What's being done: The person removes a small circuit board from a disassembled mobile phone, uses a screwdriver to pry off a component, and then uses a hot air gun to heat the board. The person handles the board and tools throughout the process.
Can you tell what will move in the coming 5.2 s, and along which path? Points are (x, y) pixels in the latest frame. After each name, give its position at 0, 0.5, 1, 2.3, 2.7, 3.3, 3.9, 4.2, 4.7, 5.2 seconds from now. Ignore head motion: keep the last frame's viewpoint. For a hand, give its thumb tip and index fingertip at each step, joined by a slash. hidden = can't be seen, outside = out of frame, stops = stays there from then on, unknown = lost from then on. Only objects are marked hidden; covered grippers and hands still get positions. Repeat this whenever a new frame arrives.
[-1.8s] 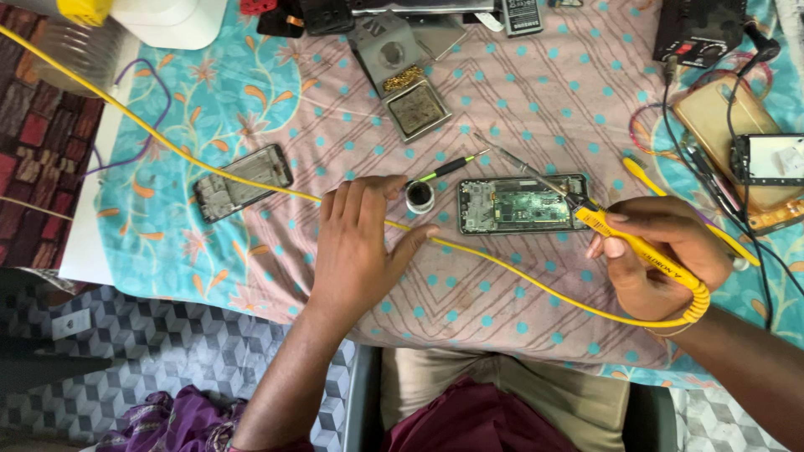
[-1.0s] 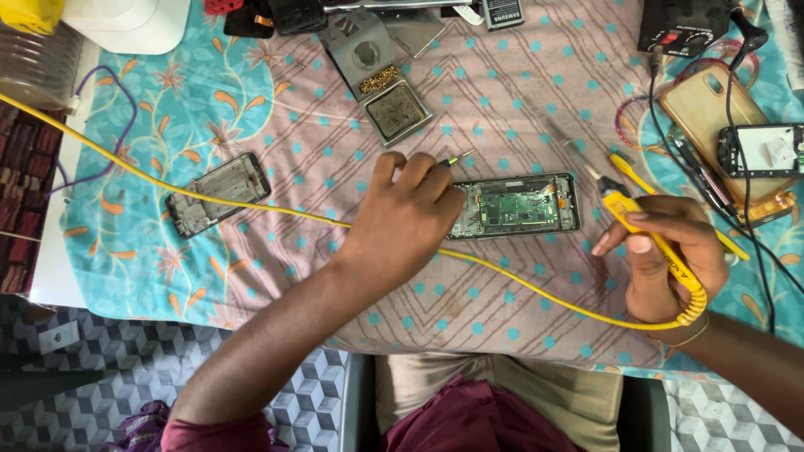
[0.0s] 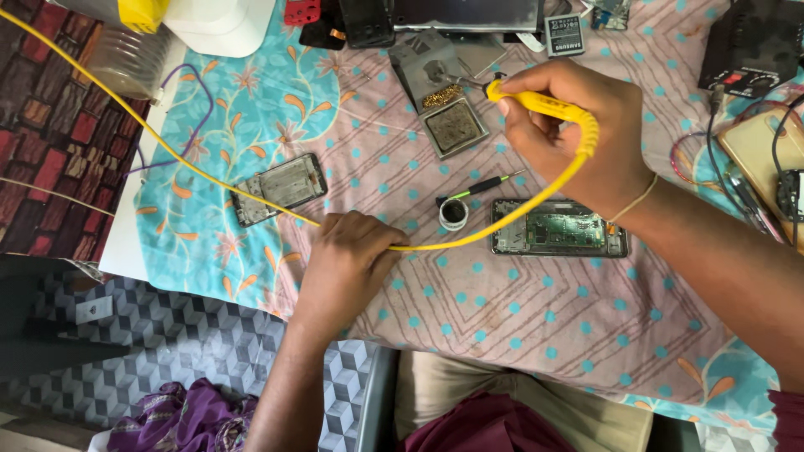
yellow soldering iron: (525, 100) (474, 120) (457, 107) stops
left hand: (399, 256)/(400, 244) (328, 205)/(337, 186) (380, 234)/(365, 190) (574, 263)/(572, 251) (576, 267)/(575, 257) (602, 269)/(597, 257) (657, 262)/(648, 240) (526, 228)/(535, 219) (517, 224)/(520, 220) (536, 228)/(534, 218)
right hand: (507, 103)/(508, 90) (461, 132)/(465, 108) (458, 132)/(448, 85) (590, 288)/(596, 216) (590, 292)/(596, 217) (587, 291)/(590, 216) (594, 285)/(598, 211) (596, 283)/(597, 222) (556, 241)/(551, 222) (549, 240)/(553, 225)

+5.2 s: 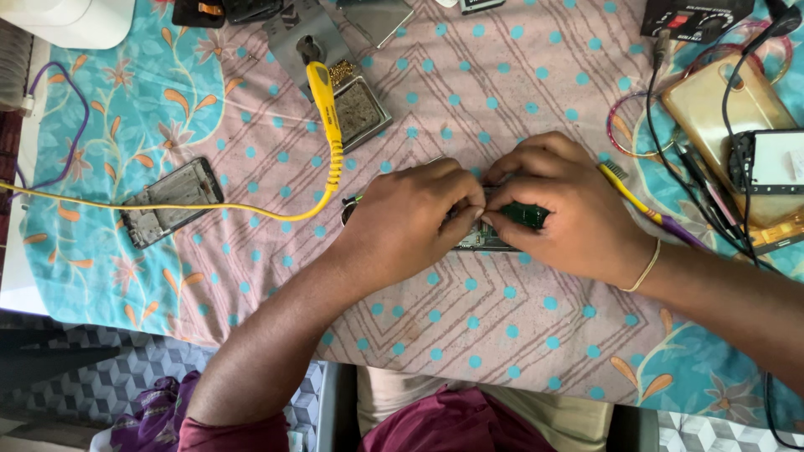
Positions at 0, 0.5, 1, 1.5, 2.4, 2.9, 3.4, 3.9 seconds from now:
left hand: (473, 214)/(467, 205) (478, 220)/(471, 204) (480, 215)/(470, 199) (483, 211)/(472, 199) (477, 215)/(469, 212) (471, 226)/(463, 218) (470, 233)/(458, 221) (477, 218)/(462, 205)

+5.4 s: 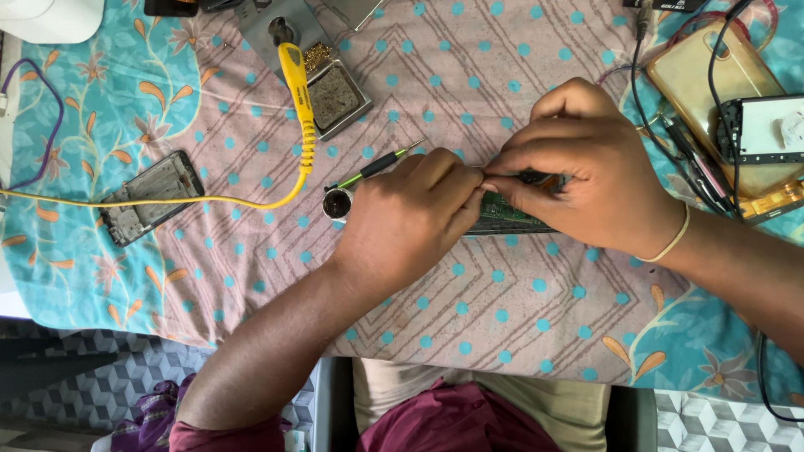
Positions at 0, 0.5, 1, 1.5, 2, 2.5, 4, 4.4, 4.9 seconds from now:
small green circuit board: (505, 203) (508, 202) (510, 206) (512, 206) (521, 209) (524, 211) (519, 208) (539, 216) (536, 217)
left hand: (478, 194)/(466, 183) (486, 191)/(479, 178) (474, 230)/(490, 166) (472, 228)/(487, 159) (483, 239)/(492, 168) (485, 236)/(500, 179) (499, 216)/(494, 190) (526, 211)/(517, 206) (522, 218)/(514, 213)
right hand: (490, 191)/(495, 166) (513, 197)/(514, 179) (547, 206)/(554, 185) (551, 204)/(558, 187) (562, 206)/(561, 189) (565, 207)/(573, 190) (567, 212)/(562, 201) (563, 215)/(559, 204) (594, 199)/(554, 203)

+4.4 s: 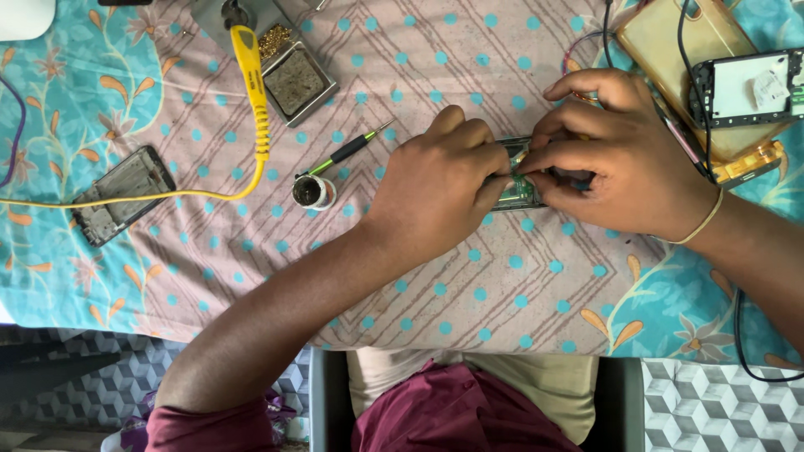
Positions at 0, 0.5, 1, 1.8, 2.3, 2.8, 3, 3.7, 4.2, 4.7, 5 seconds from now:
small green circuit board: (515, 186) (512, 186) (514, 183) (490, 186) (500, 185) (503, 182) (502, 181) (499, 183) (498, 185) (501, 182) (503, 177)
left hand: (501, 181)/(492, 176) (498, 189)/(489, 184) (501, 189)/(491, 180) (482, 152)/(481, 139) (492, 175)/(491, 163) (500, 174)/(500, 164) (495, 180)/(496, 170) (494, 188)/(490, 179) (494, 190)/(488, 179) (495, 182)/(494, 171) (496, 178)/(494, 169)
right hand: (540, 183)/(535, 172) (570, 165)/(529, 171) (556, 171)/(529, 160) (526, 186)/(518, 167) (532, 182)/(531, 176) (541, 184)/(528, 169) (538, 187)/(521, 172) (529, 179)/(530, 158) (527, 185)/(529, 172) (536, 167)/(533, 159) (548, 203)/(542, 154)

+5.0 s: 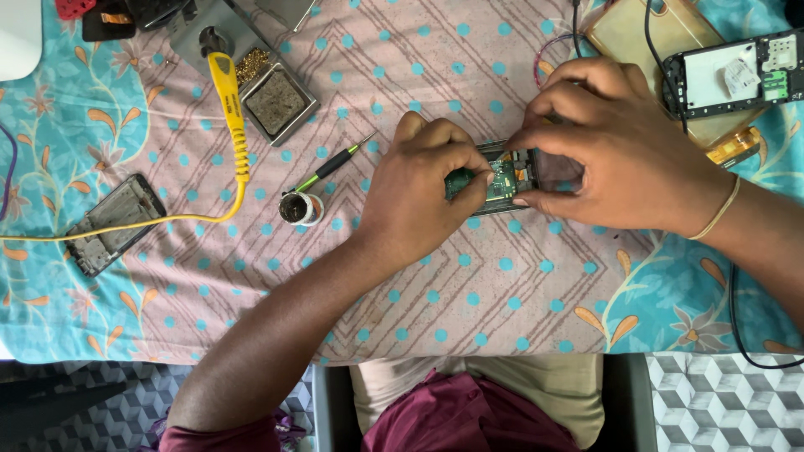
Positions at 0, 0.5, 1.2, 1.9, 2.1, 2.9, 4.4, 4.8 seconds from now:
left hand: (480, 182)/(477, 173) (478, 175)/(472, 165) (479, 176)/(470, 164) (481, 184)/(477, 175) (485, 182)/(478, 172) (487, 173)/(485, 164) (495, 173)/(492, 156) (498, 177)/(489, 160)
right hand: (534, 202)/(523, 155) (515, 221)/(505, 155) (504, 201)/(502, 155) (510, 204)/(507, 155) (512, 206)/(505, 157) (502, 197)/(506, 142) (521, 194)/(522, 148) (521, 203)/(521, 161)

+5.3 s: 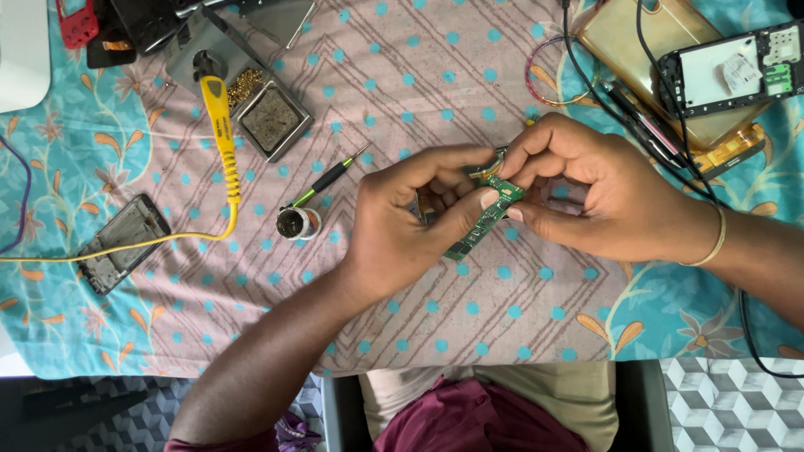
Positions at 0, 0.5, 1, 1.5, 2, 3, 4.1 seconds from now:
small green circuit board: (484, 216) (492, 214) (500, 213) (501, 217) (504, 221) (503, 224) (507, 240)
left hand: (487, 198)/(484, 168) (481, 200)/(477, 183) (482, 204)/(479, 187) (493, 210)/(489, 192) (498, 218)/(495, 194) (498, 221)/(494, 195) (496, 222)/(504, 196)
right hand: (523, 219)/(507, 174) (510, 212)/(520, 189) (519, 205)/(526, 181) (515, 207)/(524, 184) (509, 208)/(523, 182) (509, 205)/(525, 193) (529, 222)/(532, 201)

